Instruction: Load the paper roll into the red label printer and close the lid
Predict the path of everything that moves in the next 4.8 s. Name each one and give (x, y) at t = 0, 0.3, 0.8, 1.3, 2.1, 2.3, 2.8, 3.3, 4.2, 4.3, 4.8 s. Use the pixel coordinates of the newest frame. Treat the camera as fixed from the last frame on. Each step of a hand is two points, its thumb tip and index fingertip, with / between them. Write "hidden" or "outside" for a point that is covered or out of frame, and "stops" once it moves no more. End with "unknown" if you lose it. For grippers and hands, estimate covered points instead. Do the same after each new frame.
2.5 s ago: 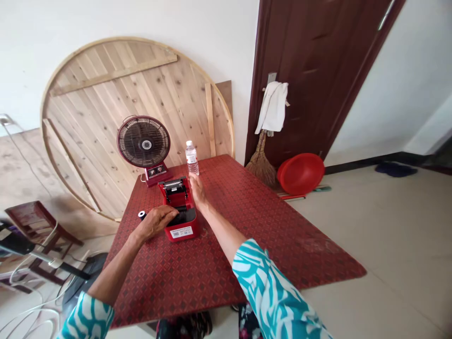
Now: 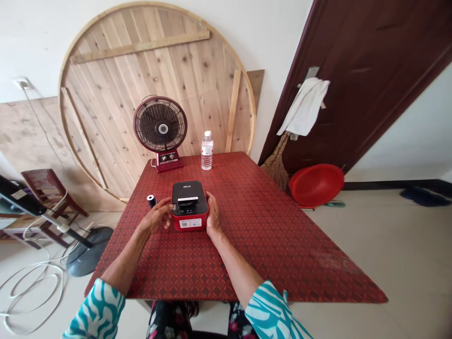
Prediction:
black paper roll with white core: hidden hidden hidden hidden (185, 199) (188, 197) (191, 192) (165, 194) stops
black paper roll with white core: (152, 201) (152, 201) (152, 201) (152, 201) (152, 201) (152, 201) hidden hidden hidden (171, 193) (190, 197)
left hand: (173, 206)/(174, 200) (173, 206)/(173, 199) (174, 206)/(173, 203) (174, 208)/(174, 203) (188, 200)/(193, 202) (188, 203)/(192, 203) (186, 197)/(191, 191) (164, 193)/(164, 190) unknown

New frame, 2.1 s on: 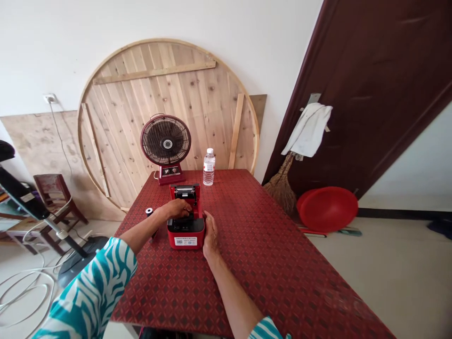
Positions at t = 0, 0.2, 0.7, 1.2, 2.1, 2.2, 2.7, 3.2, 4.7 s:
black paper roll with white core: (184, 214) (186, 212) (189, 208) (165, 207) stops
black paper roll with white core: (150, 213) (150, 213) hidden hidden hidden (169, 207) (189, 212) (188, 214) hidden
left hand: (187, 215)/(191, 217) (187, 218)/(191, 219) (184, 212)/(190, 206) (164, 206)/(165, 203) unknown

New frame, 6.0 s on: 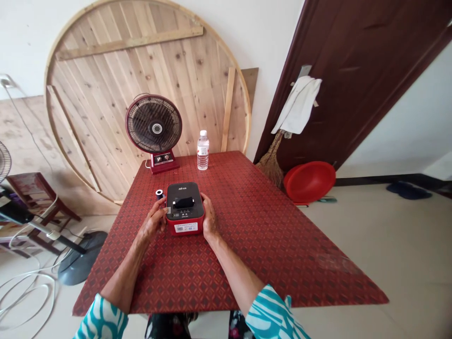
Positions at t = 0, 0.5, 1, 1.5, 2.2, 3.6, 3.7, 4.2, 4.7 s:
black paper roll with white core: hidden (184, 203) (184, 203) (186, 201) (182, 201) (154, 207) (154, 207) (155, 209) (148, 205)
left hand: (168, 209)/(168, 199) (168, 211)/(168, 201) (167, 198)/(168, 195) (186, 203)/(188, 203) (184, 202)/(188, 200) (155, 194)/(153, 190) (157, 195)/(155, 189) (151, 204)/(153, 203) (148, 207)/(146, 200)

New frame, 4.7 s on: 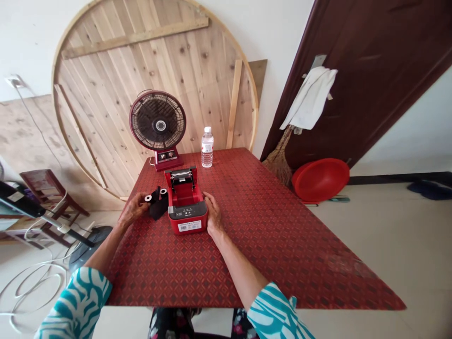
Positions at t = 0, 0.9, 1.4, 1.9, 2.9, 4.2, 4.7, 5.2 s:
black paper roll with white core: (164, 196) (164, 196) (163, 195) (165, 187) (190, 194) (187, 200) stops
left hand: (151, 203)/(149, 196) (165, 184)/(165, 184) (159, 198)/(166, 194) (161, 186)/(160, 171) (191, 201)/(192, 195) (186, 221)/(187, 212) (184, 220)/(174, 195) (179, 220)/(174, 200)
right hand: (205, 198)/(202, 194) (205, 198)/(202, 193) (205, 198)/(201, 193) (204, 198)/(201, 193) (203, 197)/(200, 192) (206, 168)/(199, 166) (208, 192)/(197, 194) (208, 198)/(200, 189)

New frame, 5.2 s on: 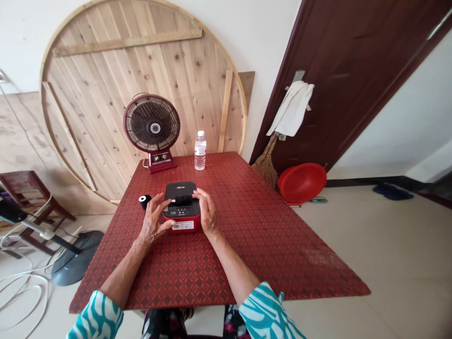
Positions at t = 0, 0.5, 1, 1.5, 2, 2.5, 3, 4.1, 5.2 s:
black paper roll with white core: (182, 201) (182, 201) (182, 201) (182, 201) (182, 195) (181, 194) (144, 203) (146, 214) (146, 214)
black paper roll with white core: (145, 202) (145, 202) (145, 202) (145, 202) (145, 202) (145, 202) (145, 202) (164, 190) (183, 201)
left hand: (175, 220)/(170, 201) (165, 206)/(166, 199) (167, 207)/(170, 200) unknown

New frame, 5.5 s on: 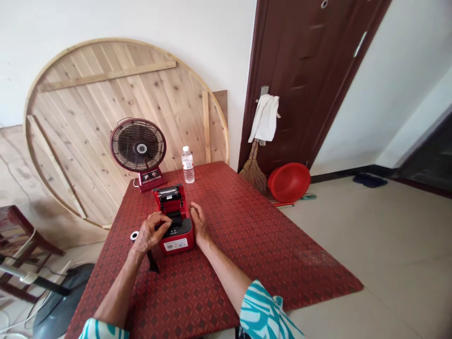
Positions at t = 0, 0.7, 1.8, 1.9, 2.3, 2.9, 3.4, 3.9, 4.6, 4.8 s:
black paper roll with white core: (174, 218) hidden hidden hidden hidden (174, 219) (174, 219) (160, 215) (143, 210) (145, 219)
left hand: (170, 223)/(172, 224) (166, 224)/(167, 219) (158, 226)/(157, 218) (158, 226)/(156, 218) (158, 226)/(157, 218) (160, 228)/(158, 220) (159, 215)/(164, 213) unknown

